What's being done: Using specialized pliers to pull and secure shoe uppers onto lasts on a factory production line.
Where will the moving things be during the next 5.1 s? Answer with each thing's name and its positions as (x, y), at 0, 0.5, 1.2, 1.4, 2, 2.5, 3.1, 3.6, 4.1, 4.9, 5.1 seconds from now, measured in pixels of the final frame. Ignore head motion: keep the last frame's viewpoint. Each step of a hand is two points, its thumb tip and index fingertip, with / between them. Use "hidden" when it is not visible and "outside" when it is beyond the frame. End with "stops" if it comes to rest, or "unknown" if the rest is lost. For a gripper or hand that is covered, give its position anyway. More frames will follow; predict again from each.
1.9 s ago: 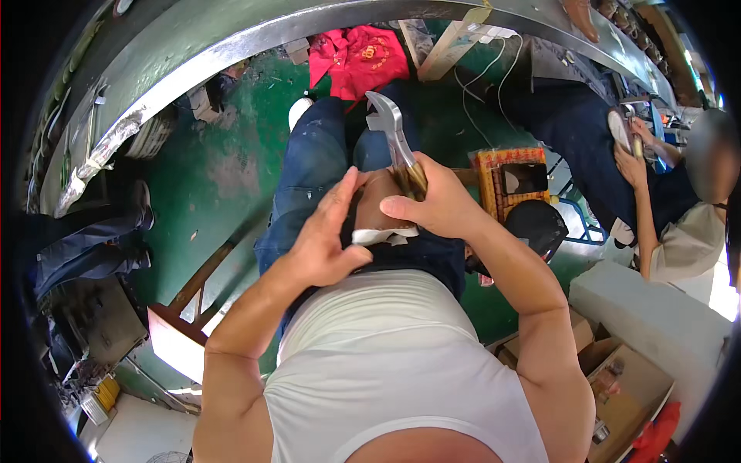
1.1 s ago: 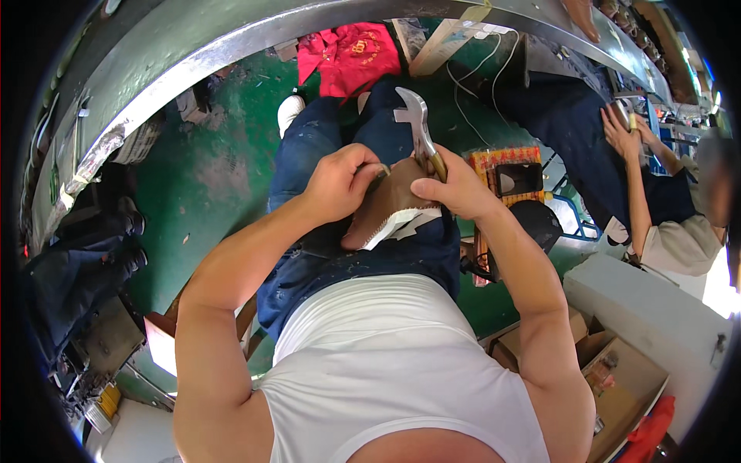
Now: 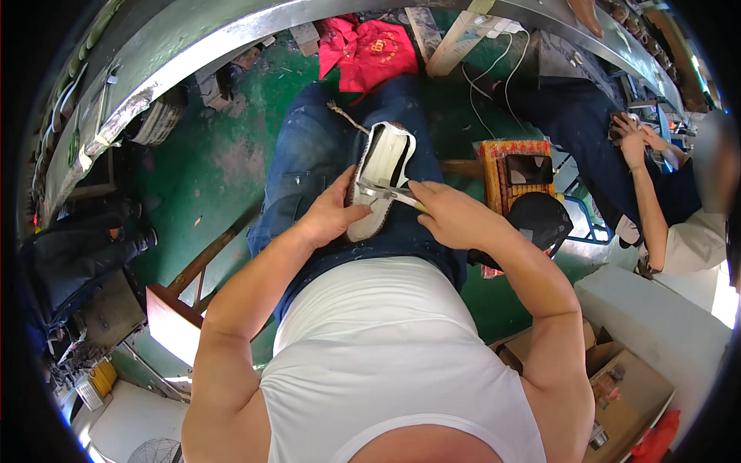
metal lasting pliers: (396, 194) (388, 196) (421, 155) (401, 162) (436, 163) (431, 167) (413, 181) (395, 175) (431, 170) (403, 205) (406, 210)
brown leather shoe on last: (379, 179) (377, 174) (387, 177) (385, 179) (378, 157) (380, 170) (389, 174) (376, 172) (383, 174) stops
left hand: (370, 204)/(363, 167) (341, 161)/(355, 164) (375, 190)/(386, 158) (368, 197)/(362, 165) (344, 200)/(336, 147) (387, 174)/(368, 131) (378, 179)/(374, 178) (368, 157)/(367, 144) (390, 157)/(377, 144) (391, 163)/(379, 155) (393, 166)/(381, 155)
right hand: (420, 215)/(416, 196) (409, 218)/(412, 203) (429, 190)/(437, 188) (411, 179)/(425, 182) (440, 186)/(436, 196) (435, 199)/(439, 196) (422, 199)/(424, 208) (404, 200)/(415, 200) (446, 193)/(441, 196) (422, 219)/(436, 218) (425, 222)/(439, 218)

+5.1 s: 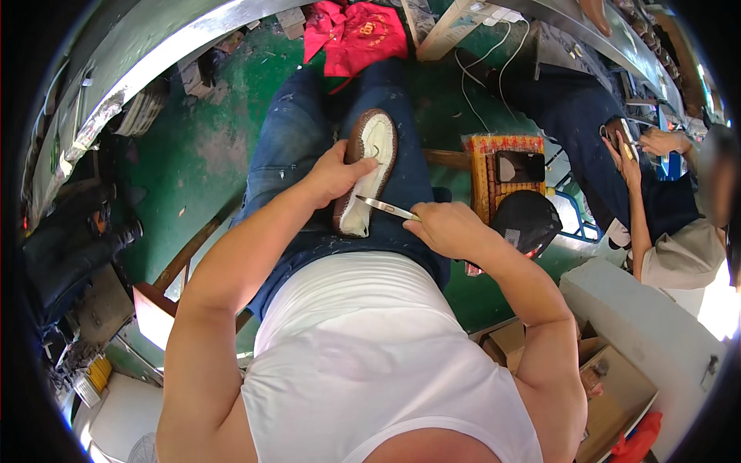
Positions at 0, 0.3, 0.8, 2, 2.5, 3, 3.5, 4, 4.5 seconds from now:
metal lasting pliers: (389, 208) (395, 207) (402, 176) outside outside (536, 8) outside (389, 130) (382, 160)
brown leather shoe on last: (365, 172) (368, 170) (364, 169) outside outside outside outside outside hidden
brown leather shoe on last: hidden hidden hidden hidden hidden hidden hidden outside (314, 143)
brown leather shoe on last: hidden hidden hidden hidden hidden hidden outside (141, 9) (141, 9)
left hand: (376, 162)/(365, 148) (359, 201)/(339, 159) (361, 196)/(338, 151) outside unknown
right hand: (407, 222)/(423, 217) (411, 221)/(429, 222) (410, 191)/(420, 191) outside (539, 0)/outside (543, 2)/outside outside (386, 155)/(379, 150) (391, 197)/(390, 188)

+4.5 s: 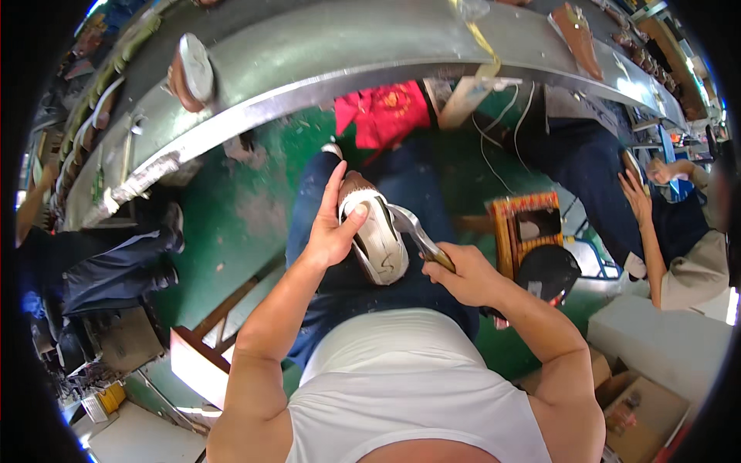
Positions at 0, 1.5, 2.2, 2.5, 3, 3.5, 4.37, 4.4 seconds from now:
metal lasting pliers: (419, 235) (426, 277) (456, 279) (469, 280) (469, 280) (433, 298) (399, 238) (398, 237)
brown leather shoe on last: (373, 229) (365, 231) (412, 284) (407, 281) (415, 245) (390, 232) (374, 258) (373, 258)
left hand: (365, 208)/(343, 164) (357, 199)/(332, 160) (386, 230)/(412, 235) (394, 221)/(414, 233) (411, 260)/(433, 225) (395, 237)/(364, 185) (359, 207)/(357, 182) (358, 207)/(357, 182)
right hand: (429, 268)/(427, 260) (436, 292)/(434, 257) (421, 242)/(404, 251) (424, 251)/(413, 261) (437, 248)/(440, 266) (468, 317)/(461, 284) (402, 268)/(392, 265) (403, 268)/(393, 265)

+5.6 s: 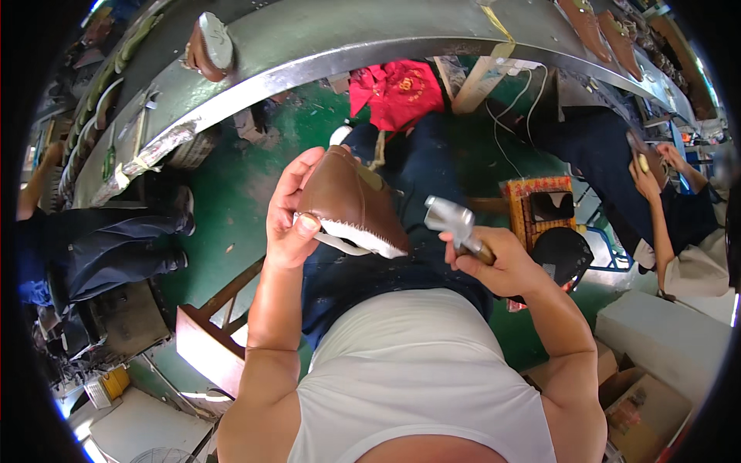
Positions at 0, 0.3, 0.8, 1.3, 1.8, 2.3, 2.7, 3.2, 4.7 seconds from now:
metal lasting pliers: (459, 229) (422, 145) (412, 154) (446, 177) (447, 230) (432, 232) (448, 213) (434, 196) (434, 227)
brown leather shoe on last: (348, 206) (366, 220) (376, 218) (412, 215) (416, 211) (418, 204) (424, 206) (416, 209) (417, 217)
left hand: (312, 220)/(320, 148) (327, 240)/(353, 160) (377, 254)/(354, 173) (404, 199)/(401, 184) (398, 250)/(384, 202) (385, 201)/(387, 194) (410, 220)/(411, 192) (404, 231)/(395, 196) (400, 217)/(395, 210)
right hand: (458, 265)/(445, 246) (399, 231)/(407, 180) (400, 190)/(395, 187) (428, 208)/(432, 197) (465, 252)/(461, 226) (455, 252)/(454, 238) (468, 232)/(468, 218) (445, 213)/(459, 214) (458, 250)/(454, 226)

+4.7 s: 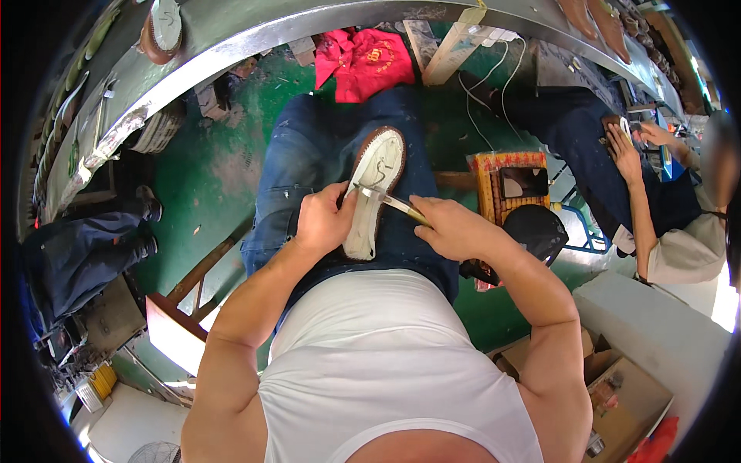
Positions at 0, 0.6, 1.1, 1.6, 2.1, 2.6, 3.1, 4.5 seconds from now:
metal lasting pliers: (391, 201) (380, 200) (391, 172) (407, 180) (380, 156) (387, 207) (399, 176) (415, 134)
brown leather shoe on last: (373, 191) (365, 186) (371, 184) (369, 185) (371, 183) (372, 183) (314, 40) outside
left hand: (353, 191)/(350, 184) (347, 180)/(350, 162) (362, 184)/(344, 158) (363, 187)/(364, 154) (364, 191)/(348, 155) (366, 223)/(343, 175) (273, 61)/(275, 36) outside
right hand: (417, 227)/(412, 201) (388, 226)/(395, 220) (401, 199)/(403, 206) (420, 198)/(413, 209) (390, 172)/(410, 175) (394, 212)/(405, 212) (410, 183)/(402, 201) (418, 111)/(404, 134)

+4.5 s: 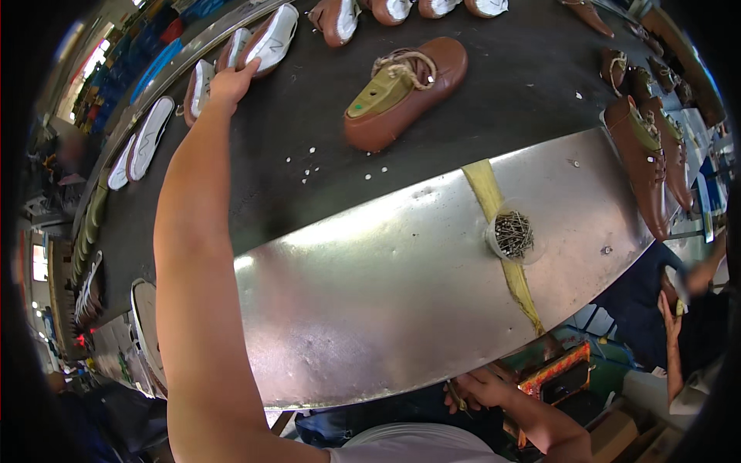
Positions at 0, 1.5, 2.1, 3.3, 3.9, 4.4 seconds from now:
metal lasting pliers: (456, 396) (461, 416) (427, 455) (414, 451) (422, 412) (452, 391)
brown leather shoe on last: (270, 41) (339, 459) outside outside outside (414, 462)
brown leather shoe on last: (234, 51) (210, 365) stops
left hand: (257, 60)/(236, 70) (333, 428)/(320, 360) (389, 451)/(379, 421) (369, 425)/(365, 406) (387, 439)/(374, 397) (409, 442)/(400, 407)
right hand: (459, 374)/(446, 389) (455, 431)/(455, 431) outside outside/(428, 459) (410, 436)/(426, 414) (442, 415)/(447, 405)

